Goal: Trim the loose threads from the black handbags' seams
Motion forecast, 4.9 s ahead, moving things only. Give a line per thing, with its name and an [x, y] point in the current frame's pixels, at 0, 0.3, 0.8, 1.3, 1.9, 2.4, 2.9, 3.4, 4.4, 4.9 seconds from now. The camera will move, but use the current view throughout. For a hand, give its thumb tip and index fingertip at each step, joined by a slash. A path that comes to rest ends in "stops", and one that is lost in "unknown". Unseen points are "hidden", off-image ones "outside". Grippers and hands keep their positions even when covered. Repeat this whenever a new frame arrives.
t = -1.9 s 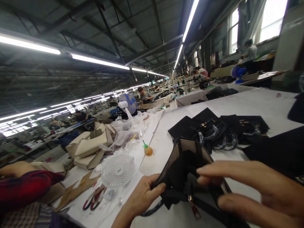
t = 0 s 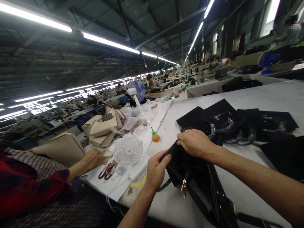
black handbag with zipper: [197, 184] [197, 184] [196, 182] [199, 174] [200, 175] [195, 172] [203, 172] [201, 170] [206, 167] [205, 164]
left hand: [170, 156]/[171, 149] [171, 155]/[172, 150] [172, 153]/[173, 153] [174, 148]/[175, 150] [177, 148]/[176, 151] [183, 141]/[179, 137] [186, 139]/[188, 136] [186, 140]/[189, 137] [188, 131]/[190, 132] [176, 130]/[177, 131]
right hand: [179, 141]/[182, 142] [178, 141]/[181, 143] [178, 141]/[180, 143] [186, 137]/[187, 139] [185, 133]/[183, 131] [184, 133]/[184, 135] [195, 129]/[192, 126] [191, 128]/[190, 128] [205, 128]/[202, 122] [237, 157]/[231, 144]

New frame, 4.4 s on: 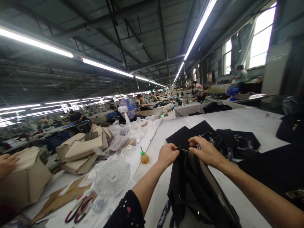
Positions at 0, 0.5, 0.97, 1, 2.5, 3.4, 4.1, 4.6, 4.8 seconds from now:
black handbag with zipper: [196, 190] [194, 187] [201, 171] [202, 172] [199, 176] [196, 171] [198, 173] [195, 171] [195, 171]
left hand: [177, 152]/[179, 153] [166, 150]/[167, 152] [175, 158]/[187, 146] [177, 160]/[191, 150] [196, 148]/[193, 149] [189, 144]/[187, 145] [192, 143]/[189, 145] [182, 142]/[183, 144] [182, 142]/[183, 143]
right hand: [191, 149]/[188, 143] [218, 176]/[213, 164] unknown

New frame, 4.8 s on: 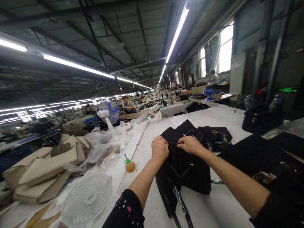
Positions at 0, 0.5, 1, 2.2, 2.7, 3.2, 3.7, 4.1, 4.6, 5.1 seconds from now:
black handbag with zipper: [181, 172] [182, 172] [185, 174] [186, 174] [184, 174] [183, 176] [183, 177] [183, 177] [183, 179] [173, 183]
left hand: [167, 144]/[168, 145] [167, 144]/[167, 145] [162, 152]/[162, 144] [163, 145]/[163, 146] [157, 151]/[156, 145] [155, 151]/[156, 150] [156, 150]/[157, 150] [158, 149]/[159, 148] [155, 154]/[157, 150] [153, 172]/[159, 162]
right hand: [177, 145]/[180, 145] [173, 145]/[175, 144] [172, 146]/[176, 147] [171, 146]/[174, 145] [168, 146]/[170, 145] [164, 148]/[165, 146] [160, 148]/[163, 147] [161, 149]/[163, 147] [160, 153]/[162, 150] [166, 156]/[168, 152]

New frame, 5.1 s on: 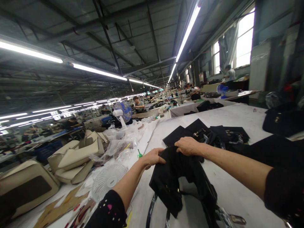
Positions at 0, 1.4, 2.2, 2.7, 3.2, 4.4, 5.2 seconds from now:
black handbag with zipper: [183, 176] [176, 176] [190, 181] [189, 178] [165, 179] [169, 190] [170, 190]
left hand: [164, 164]/[170, 156] [174, 150]/[175, 150] [169, 150]/[170, 149] [154, 172]/[159, 164] [149, 181]/[161, 167] [144, 176]/[143, 171] [143, 173]/[144, 172]
right hand: [176, 151]/[178, 148] [184, 155]/[182, 150] [181, 149]/[180, 150] unknown

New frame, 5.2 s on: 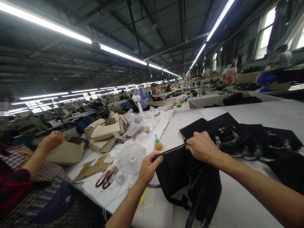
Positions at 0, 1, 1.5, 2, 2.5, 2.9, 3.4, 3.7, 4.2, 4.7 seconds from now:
black handbag with zipper: [190, 179] [190, 177] [190, 175] [189, 174] [189, 174] [189, 174] [190, 176] [187, 173] [189, 174] [200, 163]
left hand: [163, 156]/[163, 156] [167, 157]/[167, 157] [167, 157]/[170, 158] [163, 163]/[161, 156] [162, 157]/[160, 158] [165, 153]/[162, 160] [186, 151]/[189, 150] [185, 151]/[188, 151] [196, 145]/[198, 147] [181, 140]/[181, 143]
right hand: [186, 145]/[192, 150] [184, 144]/[189, 147] [187, 142]/[188, 141] [187, 141]/[188, 143] [187, 140]/[187, 144] [188, 142]/[189, 145] [199, 144]/[195, 142] [201, 143]/[198, 143] [203, 141]/[198, 141] [212, 142]/[212, 137]

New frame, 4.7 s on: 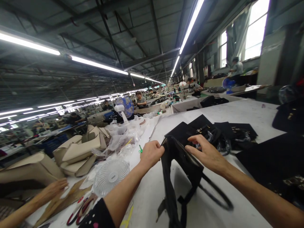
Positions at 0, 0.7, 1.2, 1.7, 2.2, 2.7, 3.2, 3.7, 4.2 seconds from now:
black handbag with zipper: [180, 170] [173, 173] [167, 171] stops
left hand: [162, 149]/[162, 153] [158, 151]/[164, 139] [156, 153]/[162, 144] [154, 149]/[154, 145] [154, 149]/[155, 147] [159, 145]/[158, 146] [156, 144]/[155, 146] [157, 143]/[156, 146] [157, 142]/[156, 145]
right hand: [187, 147]/[187, 143] [186, 156]/[183, 147] [187, 151]/[185, 145] [187, 150]/[185, 145] [187, 150]/[185, 146] [185, 150]/[184, 145] [179, 147]/[179, 142] [180, 144]/[179, 143] [179, 145]/[178, 142]

